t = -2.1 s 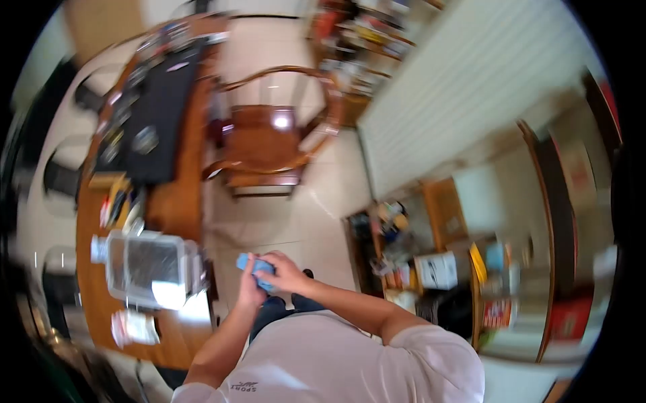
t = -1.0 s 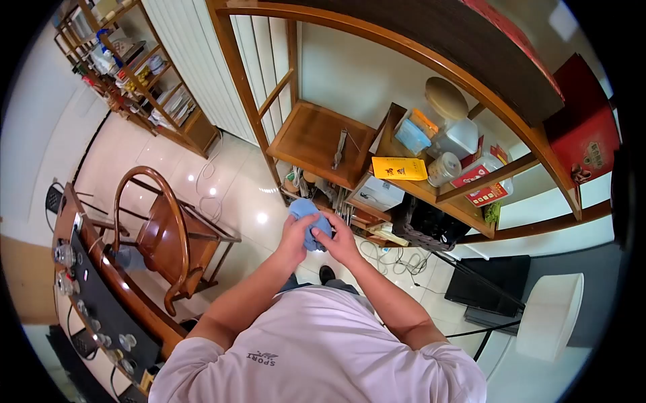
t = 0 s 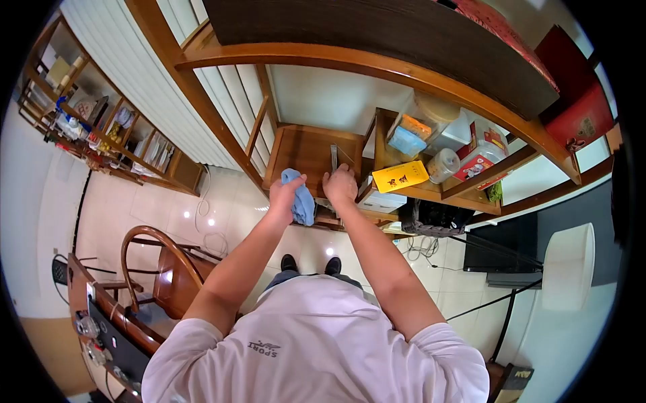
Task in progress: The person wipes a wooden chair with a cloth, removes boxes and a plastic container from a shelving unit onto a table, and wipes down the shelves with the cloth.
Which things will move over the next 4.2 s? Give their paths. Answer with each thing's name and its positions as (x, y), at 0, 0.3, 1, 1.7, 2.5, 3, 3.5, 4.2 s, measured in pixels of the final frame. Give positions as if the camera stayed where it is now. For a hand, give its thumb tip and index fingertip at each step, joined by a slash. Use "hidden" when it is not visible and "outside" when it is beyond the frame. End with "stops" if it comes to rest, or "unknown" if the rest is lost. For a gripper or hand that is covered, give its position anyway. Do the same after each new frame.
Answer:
blue cloth: (300, 196) (291, 193) (303, 183) (316, 177) (293, 235) (270, 392) outside outside
metal tongs: (334, 158) (334, 158) (334, 158) (325, 149) (282, 213) (246, 383) outside outside
thin dark stick: (346, 155) (346, 155) hidden hidden (308, 223) (285, 387) outside hidden
left hand: (303, 173)/(300, 175) (298, 172)/(295, 174) (311, 162)/(307, 164) (327, 164)/(326, 160) (299, 227)/(294, 219) (255, 391)/(252, 389) outside outside
right hand: (329, 172)/(342, 166) (319, 172)/(330, 170) (340, 161)/(344, 158) (327, 153)/(325, 151) (298, 224)/(294, 218) (247, 388)/(237, 387) outside outside

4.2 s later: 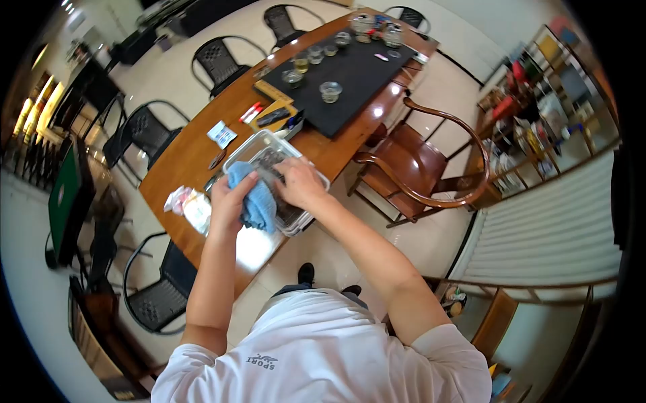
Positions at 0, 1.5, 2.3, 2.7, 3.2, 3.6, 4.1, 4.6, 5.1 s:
blue cloth: (254, 197) (486, 330) (502, 363) (488, 385) (499, 334) (494, 336) (497, 320) (514, 344) (500, 347)
left hand: (254, 170)/(254, 171) (490, 330)/(490, 328) (507, 364)/(499, 367) (492, 385)/(500, 386) (507, 336)/(504, 337) (502, 316)/(497, 312) (499, 312)/(497, 313) (519, 321)/(516, 327) (508, 325)/(507, 322)
right hand: (275, 179)/(277, 167) (477, 331)/(492, 337) (500, 358)/(504, 371) (486, 380)/(482, 388) (498, 331)/(499, 340) (490, 336)/(494, 343) (503, 323)/(502, 323) (513, 331)/(510, 331) (498, 351)/(499, 355)

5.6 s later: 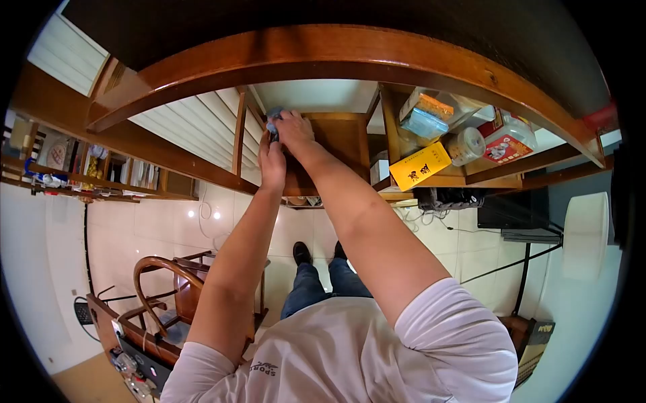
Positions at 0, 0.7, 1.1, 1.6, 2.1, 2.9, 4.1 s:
blue cloth: (274, 121) (292, 118) (270, 159) (346, 171) (344, 119) (358, 142) (312, 184)
left hand: (275, 137)/(269, 126) (273, 158)/(267, 143) (265, 162)/(266, 146) (269, 164)/(269, 150) unknown
right hand: (279, 131)/(273, 119) (290, 129)/(294, 124) (277, 182)/(273, 172) (349, 185)/(352, 173) (341, 119)/(351, 111) (344, 157)/(354, 140) (315, 197)/(315, 185)

